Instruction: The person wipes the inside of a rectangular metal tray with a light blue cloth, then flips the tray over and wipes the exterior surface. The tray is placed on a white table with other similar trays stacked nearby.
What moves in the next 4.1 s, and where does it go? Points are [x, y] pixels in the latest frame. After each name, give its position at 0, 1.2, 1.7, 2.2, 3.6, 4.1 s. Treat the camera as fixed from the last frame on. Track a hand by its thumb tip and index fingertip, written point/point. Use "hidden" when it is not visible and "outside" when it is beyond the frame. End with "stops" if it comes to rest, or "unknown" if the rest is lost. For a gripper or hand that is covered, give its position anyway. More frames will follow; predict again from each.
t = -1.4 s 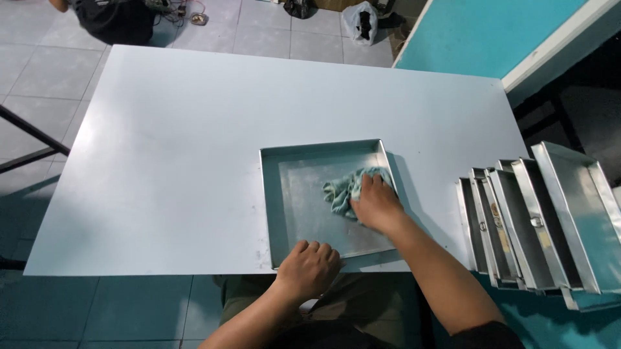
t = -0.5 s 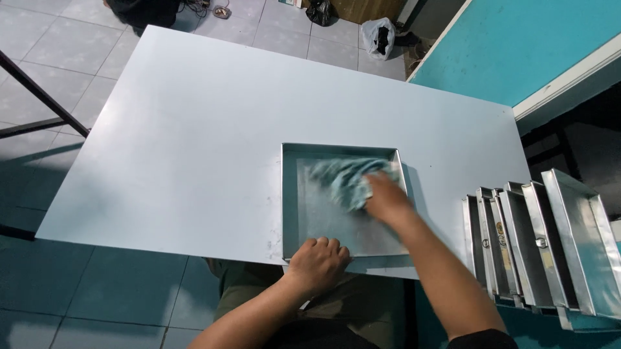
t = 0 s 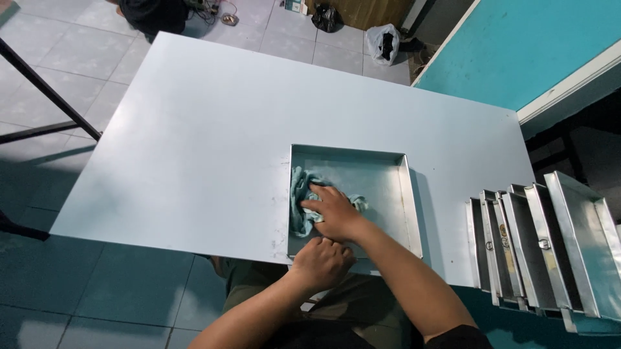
rectangular metal tray: [353, 204] [359, 217] [354, 214] [380, 180] [345, 224] [345, 218]
light blue cloth: [315, 200] [460, 251] [421, 260] [421, 231] [438, 313] [464, 288]
left hand: [352, 257]/[339, 261] [316, 222]/[304, 205] [287, 199]/[286, 188] [289, 186]/[289, 174] [279, 242]/[272, 219] [282, 238]/[264, 213]
right hand: [320, 222]/[301, 204] [508, 251]/[493, 214] [443, 239]/[424, 226] [444, 222]/[449, 196] [447, 300]/[439, 266] [489, 291]/[493, 261]

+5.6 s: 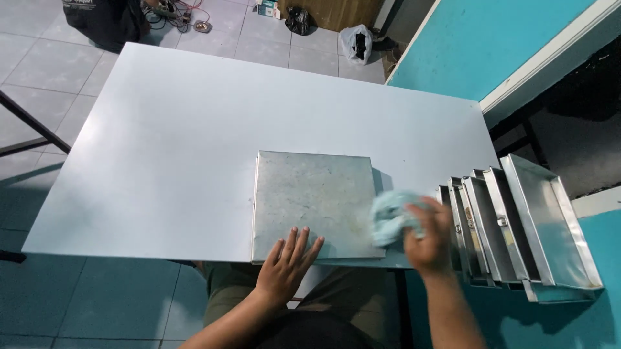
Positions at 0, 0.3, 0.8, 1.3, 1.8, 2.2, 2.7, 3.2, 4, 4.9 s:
light blue cloth: [398, 216] [377, 222] [376, 172] [376, 215] [376, 188] [372, 179] [369, 209] [366, 174] [369, 170] [362, 172]
left hand: [302, 253]/[321, 241] [316, 271]/[325, 240] [313, 247]/[326, 236] [309, 246]/[325, 236] [313, 246]/[325, 235] [312, 248]/[325, 237] [317, 251]/[326, 237] stops
right hand: [412, 220]/[410, 203] [350, 243]/[361, 222] [358, 179]/[371, 176] [360, 251]/[366, 243] [352, 206]/[352, 177] [349, 205]/[347, 176] [349, 239]/[343, 213] [346, 199]/[341, 173] [343, 173]/[342, 161] [337, 182]/[335, 169]

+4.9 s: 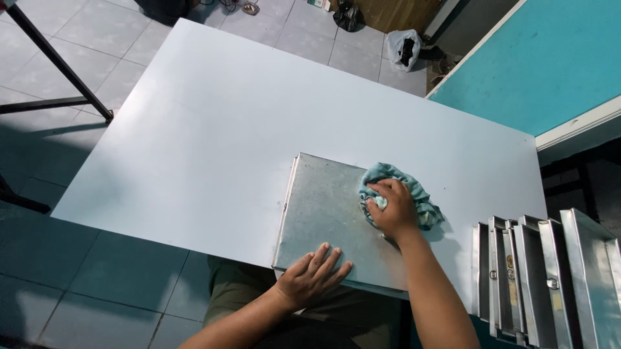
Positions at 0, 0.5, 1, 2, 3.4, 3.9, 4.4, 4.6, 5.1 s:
light blue cloth: [398, 195] [386, 228] [391, 192] [357, 200] [346, 178] [339, 169] [333, 189] [332, 184] [336, 166]
left hand: [336, 275]/[350, 264] [335, 275]/[349, 266] [335, 273]/[351, 265] [340, 271]/[344, 266] [346, 271]/[345, 263] [346, 273]/[344, 263] [337, 275]/[338, 271] [335, 274]/[343, 264] [344, 272]/[347, 263]
right hand: [369, 201]/[369, 186] [351, 253]/[347, 232] [357, 202]/[357, 183] [325, 232]/[315, 218] [310, 190]/[308, 173] [304, 173]/[302, 158] [295, 216]/[292, 195] [295, 204]/[293, 184] [300, 169]/[302, 151]

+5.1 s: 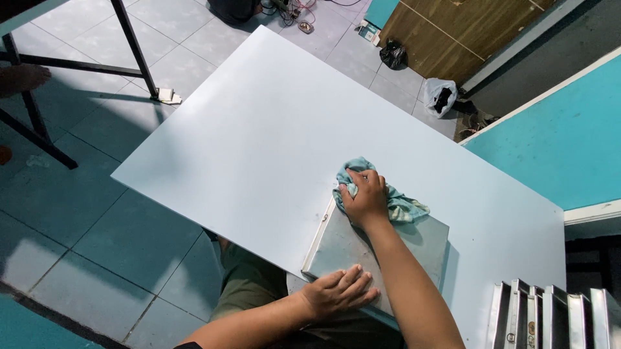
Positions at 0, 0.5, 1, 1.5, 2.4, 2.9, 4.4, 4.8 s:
light blue cloth: [377, 192] [377, 194] [372, 216] [378, 211] [402, 238] [425, 250] [386, 224] [413, 241]
left hand: [369, 298]/[376, 289] [373, 296]/[375, 287] [374, 294]/[371, 288] [362, 299]/[376, 291] [359, 298]/[375, 290] [365, 297]/[377, 291] [353, 300]/[371, 293] [352, 293]/[380, 290]
right hand: [343, 187]/[347, 171] [341, 192]/[346, 177] [333, 231]/[330, 211] [342, 220]/[341, 203] [361, 250]/[357, 230] [399, 259]/[392, 244] [343, 239]/[336, 221] [377, 253]/[372, 236]

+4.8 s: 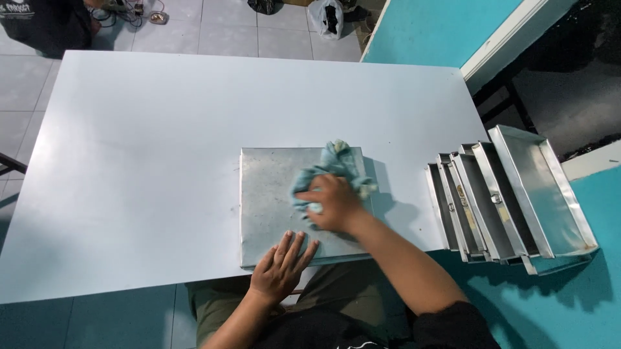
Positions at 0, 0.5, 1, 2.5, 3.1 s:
light blue cloth: [332, 178] [346, 189] [338, 184] [350, 195] [351, 197]
left hand: [296, 259]/[317, 242] [297, 258]/[319, 242] [296, 257]/[316, 242] [307, 281]/[304, 256] [247, 257]/[242, 257]
right hand: [307, 209]/[295, 196] [319, 211]/[309, 198] [313, 216]/[300, 203] [331, 220]/[319, 207] [334, 220]/[320, 207]

